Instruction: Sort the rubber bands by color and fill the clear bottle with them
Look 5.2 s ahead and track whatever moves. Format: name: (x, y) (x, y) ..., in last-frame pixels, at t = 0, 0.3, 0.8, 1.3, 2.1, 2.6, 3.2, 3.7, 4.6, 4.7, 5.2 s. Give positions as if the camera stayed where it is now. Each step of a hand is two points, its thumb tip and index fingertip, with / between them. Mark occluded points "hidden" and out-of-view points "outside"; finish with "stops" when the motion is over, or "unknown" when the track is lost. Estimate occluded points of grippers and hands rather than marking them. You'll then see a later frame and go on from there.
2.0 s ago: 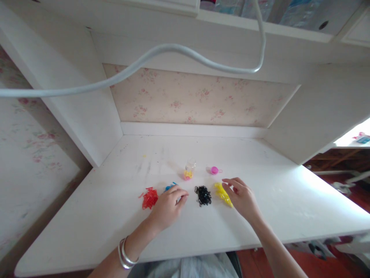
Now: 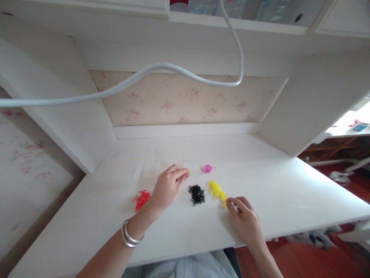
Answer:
yellow rubber band: (188, 171) (179, 164) (182, 159) hidden hidden hidden hidden hidden hidden hidden hidden
yellow rubber band: (225, 202) (225, 202) (225, 202) (226, 201) (206, 167) (182, 157) hidden hidden hidden hidden hidden
left hand: (188, 174)/(191, 174) (179, 164)/(180, 165) (181, 157)/(183, 158) (177, 159)/(181, 159) (163, 181)/(166, 182) (163, 182)/(167, 184) (163, 182)/(167, 185) (177, 193)/(181, 195) (221, 209)/(224, 207) (223, 209)/(225, 207) (219, 201)/(219, 202)
right hand: (228, 202)/(226, 202) (228, 202)/(226, 203) (229, 202)/(227, 202) (229, 202)/(227, 202) (209, 166)/(207, 167) (185, 155)/(185, 156) (186, 158)/(185, 158) (222, 195)/(221, 195) (228, 203)/(226, 203) (228, 204)/(226, 203) (234, 199)/(232, 200)

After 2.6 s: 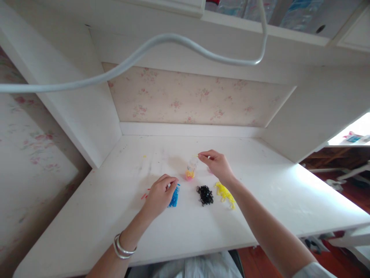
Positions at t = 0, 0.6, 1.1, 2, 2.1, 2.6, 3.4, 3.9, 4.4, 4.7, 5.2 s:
yellow rubber band: hidden hidden hidden hidden hidden (239, 199) (240, 198) (240, 198) (221, 165) (199, 157) hidden
left hand: (177, 180)/(180, 183) (177, 181)/(180, 184) (191, 192)/(194, 195) (233, 210)/(234, 209) (234, 211)/(235, 209) (231, 202)/(230, 203) (195, 156)/(196, 156) (190, 157)/(192, 156) (175, 177)/(177, 178) (175, 178)/(178, 180) (176, 180)/(178, 181)
right hand: (200, 155)/(198, 156) (200, 158)/(198, 158) (234, 197)/(231, 196) (238, 205)/(235, 205) (238, 206)/(235, 204) (244, 201)/(241, 202) (247, 200)/(243, 202) (248, 200)/(244, 201) (227, 166)/(222, 168) (205, 156)/(202, 159) (205, 156)/(201, 159)

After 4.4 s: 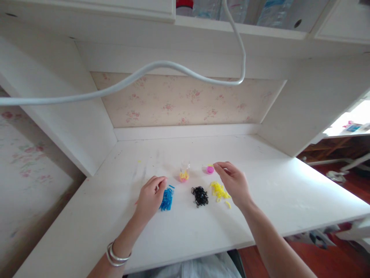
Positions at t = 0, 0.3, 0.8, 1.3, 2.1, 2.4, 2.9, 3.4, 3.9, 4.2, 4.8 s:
yellow rubber band: (211, 165) (189, 159) hidden hidden hidden hidden hidden hidden hidden hidden hidden
yellow rubber band: hidden hidden hidden hidden (228, 204) (230, 201) (214, 171) (189, 158) (185, 162) hidden hidden
left hand: (166, 180)/(169, 181) (165, 182)/(169, 183) (166, 183)/(169, 184) (175, 186)/(179, 187) (223, 204)/(222, 205) (220, 201)/(222, 202) (216, 199)/(218, 198) (217, 199)/(219, 199) (215, 200)/(219, 201) (214, 195)/(218, 194) (187, 160)/(185, 158)
right hand: (216, 165)/(213, 168) (194, 157)/(193, 160) (194, 157)/(192, 160) (226, 199)/(224, 199) (232, 207)/(230, 208) (235, 206)/(232, 206) (218, 174)/(214, 175) (194, 159)/(191, 161) (190, 159)/(187, 161) (209, 161)/(207, 163) (232, 196)/(230, 192)

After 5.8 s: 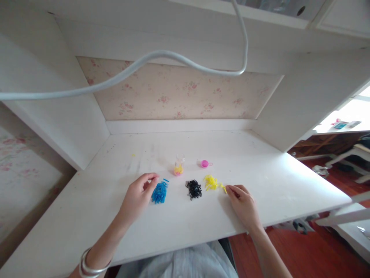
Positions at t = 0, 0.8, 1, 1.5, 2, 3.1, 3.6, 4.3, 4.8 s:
yellow rubber band: (223, 187) (210, 170) (191, 160) hidden hidden hidden hidden hidden hidden
yellow rubber band: hidden hidden hidden hidden hidden (225, 189) (225, 187) (227, 186) (231, 181)
right hand: (228, 188)/(225, 189) (213, 169)/(212, 171) (194, 156)/(193, 160) (186, 153)/(184, 157) (224, 179)/(223, 182) (229, 190)/(227, 190) (229, 190)/(226, 190) (232, 188)/(229, 187) (235, 183)/(232, 184)

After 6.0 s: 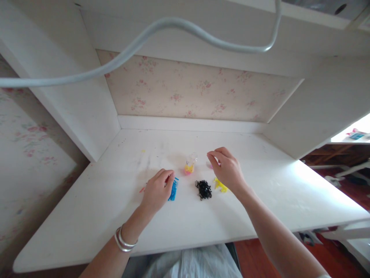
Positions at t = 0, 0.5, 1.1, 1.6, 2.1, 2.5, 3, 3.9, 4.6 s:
yellow rubber band: hidden (236, 192) (239, 192) (241, 192) (242, 193) (241, 192) (231, 178) hidden hidden
yellow rubber band: hidden hidden hidden hidden (212, 165) (195, 157) hidden hidden hidden
left hand: (173, 175)/(176, 177) (211, 198)/(208, 200) (223, 192)/(224, 193) (220, 186)/(221, 188) (208, 165)/(208, 165) (192, 153)/(193, 154) (177, 165)/(178, 168) (180, 173)/(181, 179) (218, 194)/(217, 196)
right hand: (211, 156)/(207, 157) (239, 195)/(238, 194) (247, 195)/(243, 195) (249, 195)/(245, 195) (249, 195)/(246, 195) (248, 195)/(245, 195) (238, 180)/(233, 181) (206, 154)/(200, 155) (243, 191)/(239, 185)

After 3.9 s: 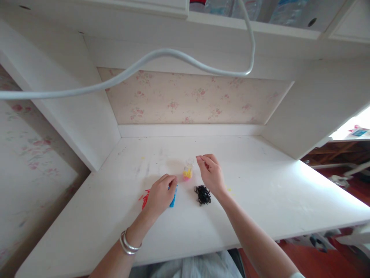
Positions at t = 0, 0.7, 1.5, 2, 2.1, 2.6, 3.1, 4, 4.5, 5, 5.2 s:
yellow rubber band: hidden hidden (234, 194) (238, 190) (238, 190) (227, 178) (191, 159) hidden hidden hidden hidden
yellow rubber band: hidden hidden hidden hidden hidden hidden hidden hidden hidden (219, 185) (208, 172)
left hand: (177, 179)/(178, 184) (215, 199)/(214, 201) (218, 194)/(221, 196) (187, 159)/(189, 156) (186, 158)/(187, 154) (186, 162)/(189, 160) (179, 182)/(182, 180) (200, 193)/(203, 192) (217, 193)/(217, 194) (216, 188)/(216, 191) (203, 174)/(204, 173)
right hand: (201, 159)/(196, 160) (241, 195)/(237, 189) (240, 197)/(235, 195) (244, 192)/(241, 192) (245, 192)/(242, 192) (232, 180)/(229, 179) (197, 158)/(193, 158) (237, 188)/(234, 187) (236, 192)/(232, 192) (242, 189)/(238, 192) (242, 189)/(238, 191)

